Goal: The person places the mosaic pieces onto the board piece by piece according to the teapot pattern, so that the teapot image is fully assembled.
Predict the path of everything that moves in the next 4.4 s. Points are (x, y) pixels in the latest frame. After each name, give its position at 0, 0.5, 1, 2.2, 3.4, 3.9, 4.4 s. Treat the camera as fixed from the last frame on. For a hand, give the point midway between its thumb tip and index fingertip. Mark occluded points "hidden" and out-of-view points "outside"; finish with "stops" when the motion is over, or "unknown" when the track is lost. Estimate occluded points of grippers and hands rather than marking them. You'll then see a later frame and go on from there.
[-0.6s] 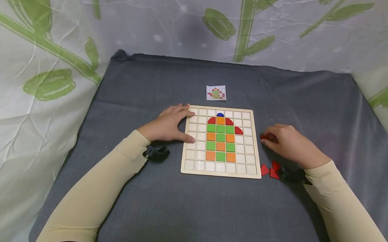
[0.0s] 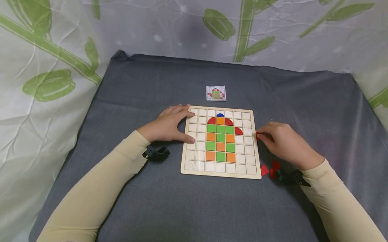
red quarter-circle tile: (259, 136) (249, 140) stops
red quarter-circle tile: (264, 170) (264, 170) (264, 170) (264, 168) (254, 147) (249, 150) (248, 149)
right hand: (250, 137) (242, 140) (241, 140) (255, 169) (250, 151) (245, 156) (244, 153)

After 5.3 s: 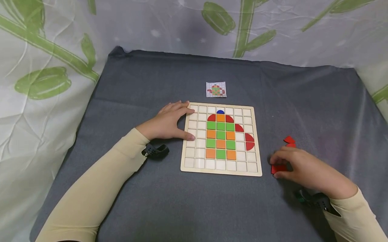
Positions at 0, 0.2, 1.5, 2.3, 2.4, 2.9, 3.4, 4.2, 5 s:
red quarter-circle tile: (275, 169) (275, 168) (242, 156) stops
red quarter-circle tile: (289, 140) (289, 140) (289, 140) (289, 140) (289, 140) (289, 140) (289, 139) (276, 135) (202, 130)
right hand: (266, 170) (265, 169) (236, 161) (238, 162) (239, 160) (270, 141) (278, 140) (265, 138) (199, 129)

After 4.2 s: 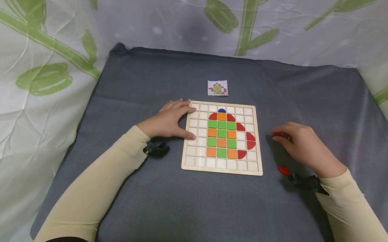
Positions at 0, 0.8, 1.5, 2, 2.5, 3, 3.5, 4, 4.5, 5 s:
red quarter-circle tile: (277, 134) (203, 129) (193, 129) stops
right hand: (267, 137) (201, 127) (190, 127) (190, 129) (188, 131) (188, 132) (190, 133) (220, 128) (253, 134) (278, 149)

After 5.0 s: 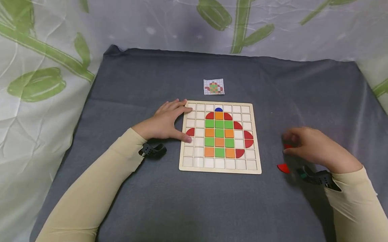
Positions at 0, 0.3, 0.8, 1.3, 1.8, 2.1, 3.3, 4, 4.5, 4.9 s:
red quarter-circle tile: (287, 147) (285, 147) (275, 145) (244, 134) (209, 131) (200, 130) (199, 132) stops
red quarter-circle tile: (283, 168) (283, 168) (283, 168) (283, 168) (283, 168) (283, 168) (283, 168) (281, 168) (268, 159) (223, 144)
right hand: (277, 146) (278, 150) (269, 148) (238, 137) (206, 133) (198, 132) (240, 139) (273, 170) (257, 160) (218, 146)

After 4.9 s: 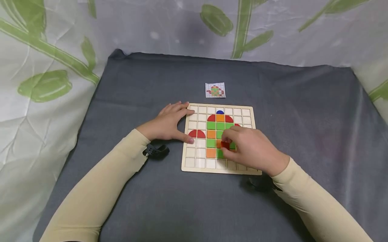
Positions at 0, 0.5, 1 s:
red quarter-circle tile: (225, 145) (204, 140) (201, 142)
right hand: (220, 147) (198, 145) (196, 147)

